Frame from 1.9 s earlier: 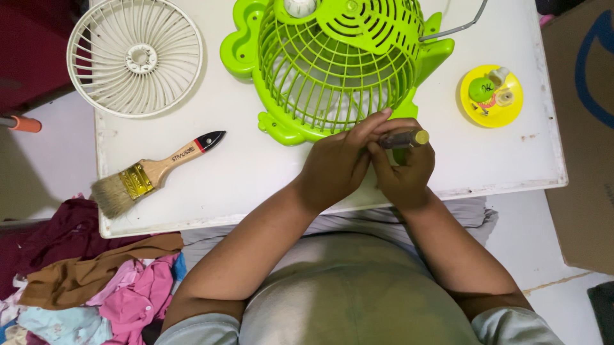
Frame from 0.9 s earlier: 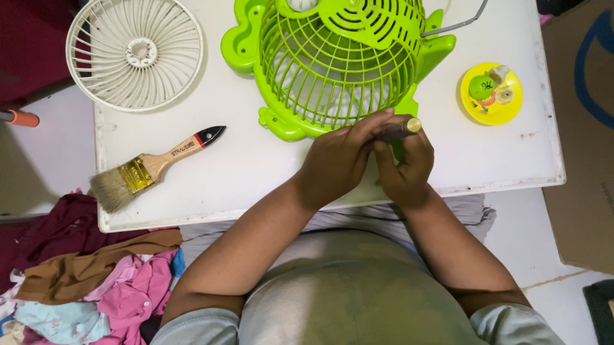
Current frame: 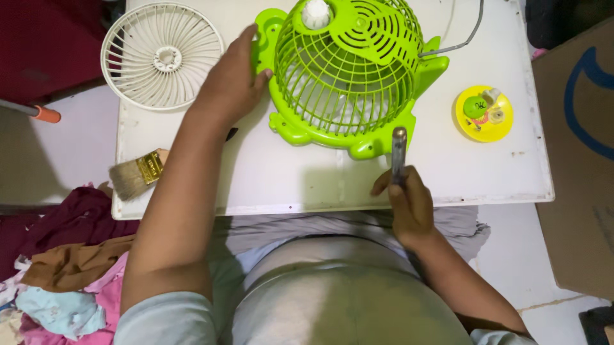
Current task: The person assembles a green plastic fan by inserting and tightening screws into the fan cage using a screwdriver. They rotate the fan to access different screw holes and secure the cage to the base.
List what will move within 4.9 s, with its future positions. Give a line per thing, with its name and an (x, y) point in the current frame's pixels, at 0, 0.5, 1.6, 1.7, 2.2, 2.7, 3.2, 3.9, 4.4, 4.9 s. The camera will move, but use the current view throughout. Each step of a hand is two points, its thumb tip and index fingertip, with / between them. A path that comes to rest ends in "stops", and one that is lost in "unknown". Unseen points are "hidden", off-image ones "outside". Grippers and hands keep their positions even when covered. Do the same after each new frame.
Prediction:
green plastic fan: (343, 69) (344, 67) (348, 72) (354, 70) (352, 64) (330, 58) (338, 49) (339, 55) stops
screwdriver with brass cap: (397, 167) (455, 88) (459, 115) (466, 92) (470, 17) outside (418, 59) (407, 176) (336, 183) (310, 170)
left hand: (267, 70)/(250, 20) (288, 172)/(280, 115) (325, 186)/(311, 132) (351, 203)/(348, 148) (408, 205)/(414, 157) (413, 191)/(417, 145) (425, 180)/(428, 137) (419, 197)/(430, 140) (346, 187)/(361, 162) (323, 174)/(332, 154)
right hand: (394, 183)/(388, 185) (444, 109)/(434, 109) (448, 129)/(433, 128) (458, 106)/(445, 107) (460, 32)/(452, 39) outside/(415, 5) outside (407, 172)/(411, 160) (480, 135)/(490, 122) (490, 130)/(494, 127)

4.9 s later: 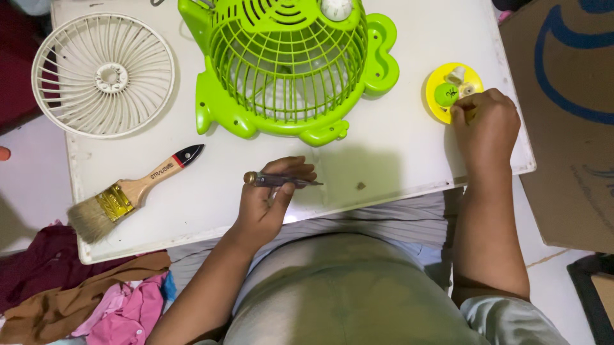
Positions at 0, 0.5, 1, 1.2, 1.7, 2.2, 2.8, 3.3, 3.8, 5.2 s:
screwdriver with brass cap: (280, 180) (281, 180) (283, 179) (284, 179) (286, 181) (285, 181) (285, 180) (284, 178) (282, 176) (350, 97)
left hand: (293, 183)/(300, 160) (296, 182)/(303, 161) (295, 182)/(306, 165) (295, 182)/(305, 166) (297, 183)/(309, 172) (296, 183)/(309, 174) (297, 182)/(308, 168) (296, 181)/(305, 163) (295, 179)/(303, 160) (338, 129)/(343, 106)
right hand: (456, 111)/(460, 107) (460, 111)/(465, 105) (461, 112)/(468, 107) (463, 113)/(470, 107) (478, 100)/(478, 97) (350, 136)/(346, 129) (339, 135)/(338, 129) (343, 137)/(335, 128) (339, 136)/(336, 130) (344, 99)/(361, 88)

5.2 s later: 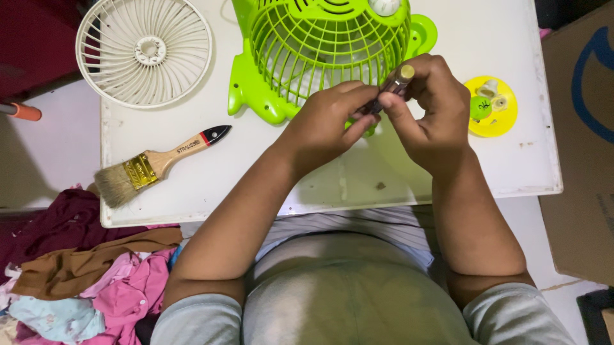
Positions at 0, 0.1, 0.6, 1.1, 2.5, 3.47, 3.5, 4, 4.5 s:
screwdriver with brass cap: (389, 93) (389, 96) (376, 109) (391, 122) (378, 111) (393, 105) (393, 105) (389, 117) (404, 101)
left hand: (372, 124)/(380, 101) (373, 127)/(382, 103) (367, 130)/(373, 111) (371, 139)/(379, 118) (367, 128)/(360, 104) (374, 130)/(375, 98) (375, 129)/(374, 97) (374, 128)/(374, 104) (358, 106)/(357, 89)
right hand: (382, 94)/(401, 85) (377, 97)/(399, 85) (375, 122)/(375, 104) (365, 124)/(384, 118) (364, 122)/(368, 114) (370, 110)/(388, 102) (369, 110)/(388, 103) (408, 116)/(402, 98) (419, 71)/(453, 75)

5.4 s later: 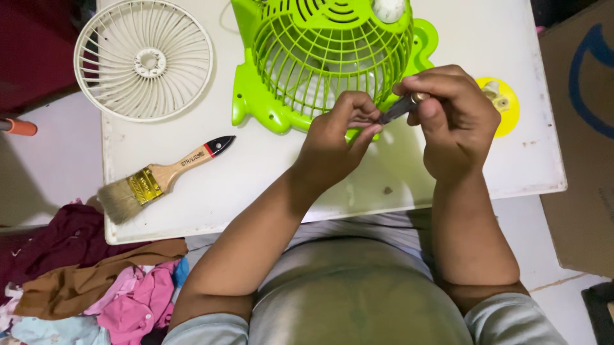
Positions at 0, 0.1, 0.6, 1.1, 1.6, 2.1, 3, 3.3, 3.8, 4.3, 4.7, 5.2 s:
screwdriver with brass cap: (396, 109) (398, 110) (393, 109) (391, 109) (394, 114) (388, 115) (391, 112) (390, 114) (387, 114) (399, 116) (439, 151) (396, 148)
left hand: (380, 129)/(371, 105) (380, 128)/(371, 106) (381, 126)/(371, 102) (378, 129)/(370, 102) (379, 131)/(371, 103) (380, 134)/(374, 98) (373, 131)/(374, 105) (371, 132)/(372, 106) (370, 131)/(378, 105) (378, 137)/(386, 102) (263, 104)/(236, 60) (244, 99)/(220, 50)
right hand: (424, 98)/(415, 83) (419, 100)/(418, 84) (398, 91)/(431, 82) (398, 97)/(402, 86) (404, 96)/(424, 80) (395, 107)/(416, 101) (400, 96)/(427, 97) (402, 107)/(404, 93) (394, 101)/(420, 101) (387, 116)/(394, 113) (444, 126)/(431, 136) (394, 133)/(379, 139)

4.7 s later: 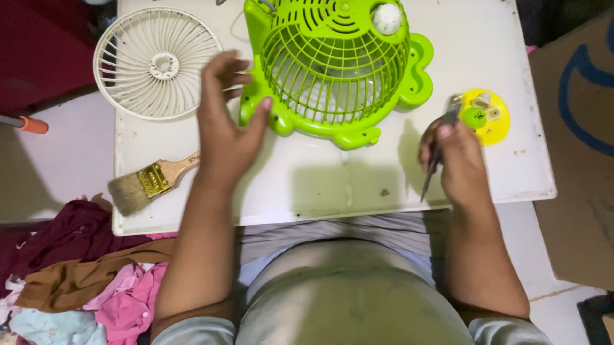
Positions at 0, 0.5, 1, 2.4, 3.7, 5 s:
screwdriver with brass cap: (437, 151) (396, 150) (429, 112) (336, 140) (324, 119) (344, 124)
left hand: (266, 104)/(241, 62) (247, 100)/(225, 52) (288, 136)/(261, 87) (319, 150)/(322, 137) (309, 136)/(309, 128) (322, 141)/(323, 130)
right hand: (443, 127)/(430, 137) (393, 135)/(379, 141) (424, 99)/(416, 105) (409, 136)/(419, 111) (473, 113)/(473, 108) (355, 147)/(366, 111)

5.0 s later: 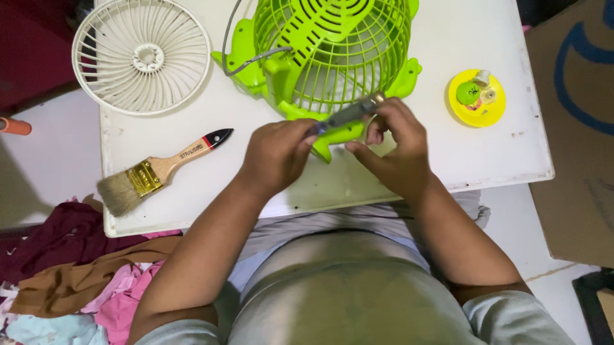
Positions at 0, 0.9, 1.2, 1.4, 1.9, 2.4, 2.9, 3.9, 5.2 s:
screwdriver with brass cap: (338, 120) (383, 102) (363, 116) (364, 112) (360, 115) (364, 124) (364, 122) (356, 116) (362, 119)
left hand: (315, 137)/(316, 126) (369, 126)/(363, 99) (368, 132)/(351, 109) (361, 131)/(349, 101) (352, 129)/(351, 102) (366, 136)/(364, 112) (363, 134)/(369, 104) (359, 128)/(361, 102) (362, 132)/(364, 105)
right hand: (349, 143)/(360, 105) (380, 105)/(392, 81) (352, 125)/(366, 109) (371, 129)/(362, 106) (359, 127)/(357, 115) (348, 136)/(350, 121) (350, 136)/(349, 126) (352, 132)/(347, 125) (347, 131)/(349, 123)

